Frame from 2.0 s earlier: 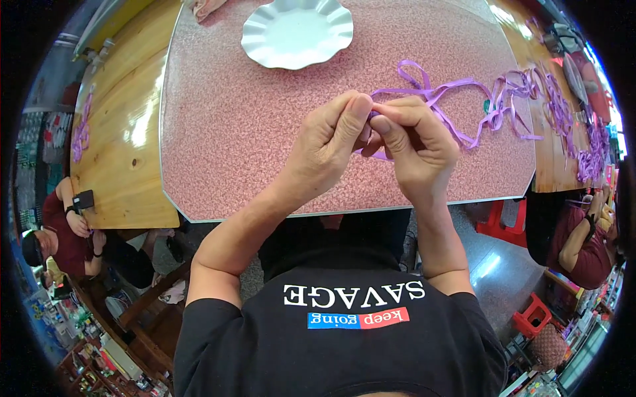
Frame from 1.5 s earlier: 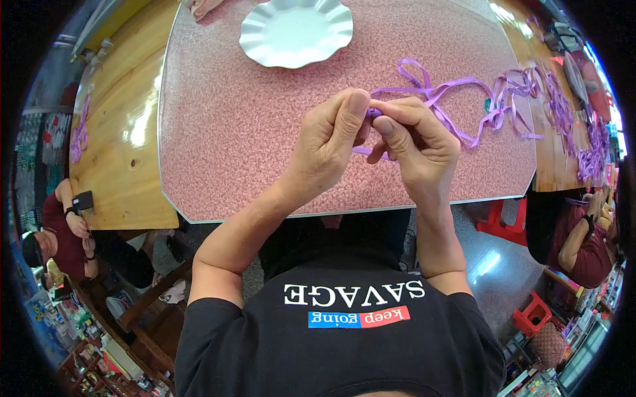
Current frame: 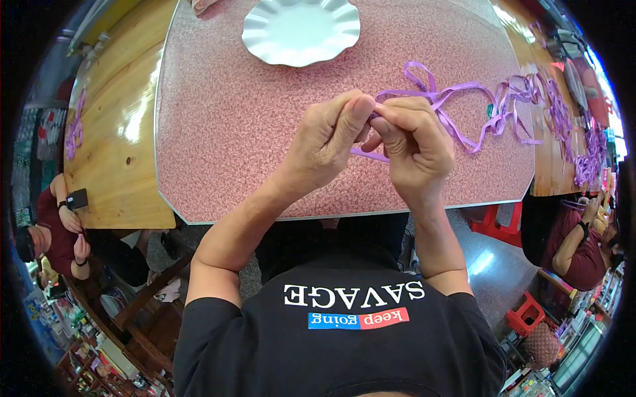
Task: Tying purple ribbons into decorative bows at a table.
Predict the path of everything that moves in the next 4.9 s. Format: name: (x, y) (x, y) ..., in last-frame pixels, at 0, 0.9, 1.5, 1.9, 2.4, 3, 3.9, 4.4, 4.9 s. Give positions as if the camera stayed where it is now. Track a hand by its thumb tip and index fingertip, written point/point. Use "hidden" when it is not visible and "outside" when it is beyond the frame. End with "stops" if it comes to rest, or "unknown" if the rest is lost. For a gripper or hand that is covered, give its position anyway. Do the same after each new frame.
left hand: (370, 105)/(373, 124) (360, 98)/(374, 117) (370, 110)/(376, 116) (373, 116)/(369, 113) (375, 122)/(369, 121) (370, 111)/(374, 121) (363, 107)/(375, 127) (371, 113)/(379, 126) (373, 120)/(376, 111)
right hand: (373, 122)/(374, 112) (383, 114)/(374, 100) (392, 115)/(384, 103) (387, 116)/(384, 104) (384, 125)/(385, 110) (378, 114)/(380, 103) (373, 123)/(373, 114) (391, 122)/(386, 108) (393, 122)/(389, 109)

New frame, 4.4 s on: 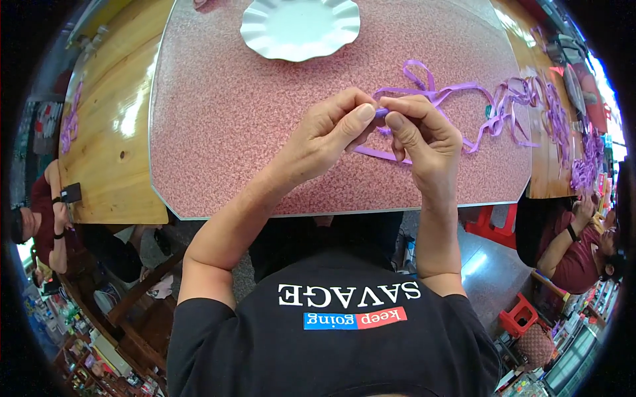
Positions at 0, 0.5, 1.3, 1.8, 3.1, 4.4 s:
purple satin ribbon: (381, 114) (376, 114) (75, 152) (83, 150) stops
purple satin ribbon: (407, 91) (407, 91) (407, 91) (429, 112) (371, 103) (390, 115)
left hand: (371, 109)/(379, 123) (373, 116)/(376, 108) (62, 108)/(60, 104) (374, 119)/(381, 106) (345, 94)/(339, 93) (366, 96)/(356, 112)
right hand: (391, 118)/(386, 104) (393, 119)/(389, 105) (418, 126)/(414, 113) (449, 133)/(449, 121) (379, 111)/(381, 102) (386, 118)/(385, 113)

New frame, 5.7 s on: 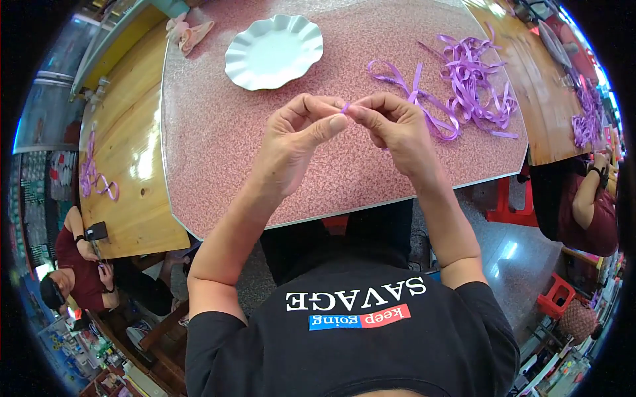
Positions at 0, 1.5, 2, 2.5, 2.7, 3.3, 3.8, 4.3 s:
left hand: (343, 123)/(334, 116) (337, 114)/(319, 81) (340, 116)/(326, 85) (334, 113)/(344, 100) (334, 115)/(344, 106) (335, 117)/(334, 109) stops

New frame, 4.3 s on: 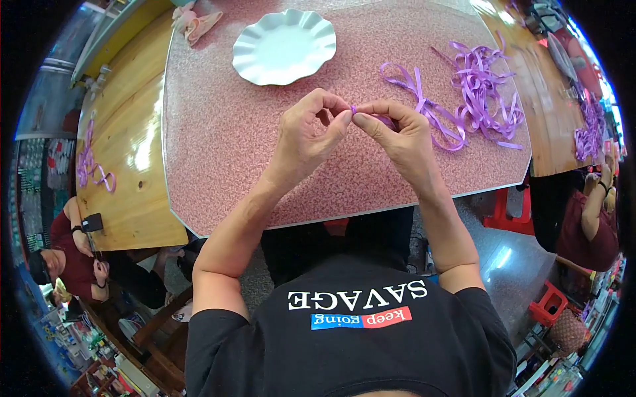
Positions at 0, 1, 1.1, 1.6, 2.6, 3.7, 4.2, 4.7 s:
purple satin ribbon: (354, 109) (361, 119) (363, 120) (362, 119) (353, 170) (390, 116) (371, 113) (379, 143)
left hand: (349, 116)/(345, 111) (356, 124)/(350, 119) (356, 125)/(350, 119) (355, 124)/(351, 120) (337, 175)/(337, 170) (286, 130)/(289, 131) (308, 141)/(306, 136) (312, 135)/(309, 135)
right hand: (360, 119)/(357, 114) (366, 123)/(361, 117) (365, 123)/(362, 118) (368, 124)/(365, 118) (362, 166)/(366, 167) (540, 129)/(533, 115) (454, 100)/(454, 77) (395, 133)/(387, 127)

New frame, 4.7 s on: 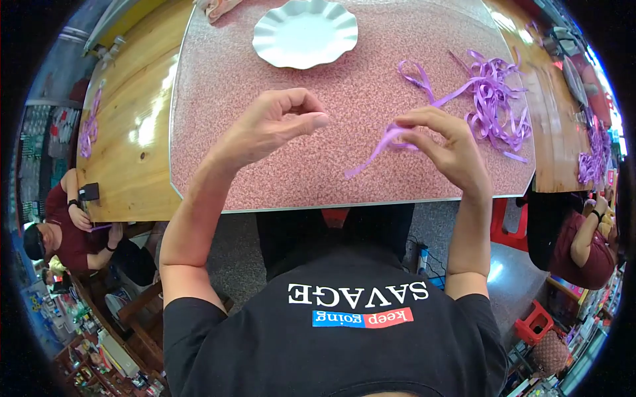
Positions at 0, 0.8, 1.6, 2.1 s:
purple satin ribbon: (392, 135) (371, 112) (388, 140) (390, 122)
left hand: (326, 118)/(323, 119) (351, 147)/(351, 137) (338, 77)/(356, 77) (372, 106)/(384, 104)
right hand: (408, 128)/(401, 120) (382, 152)/(373, 136) (388, 138)/(382, 122) (404, 125)/(403, 115)

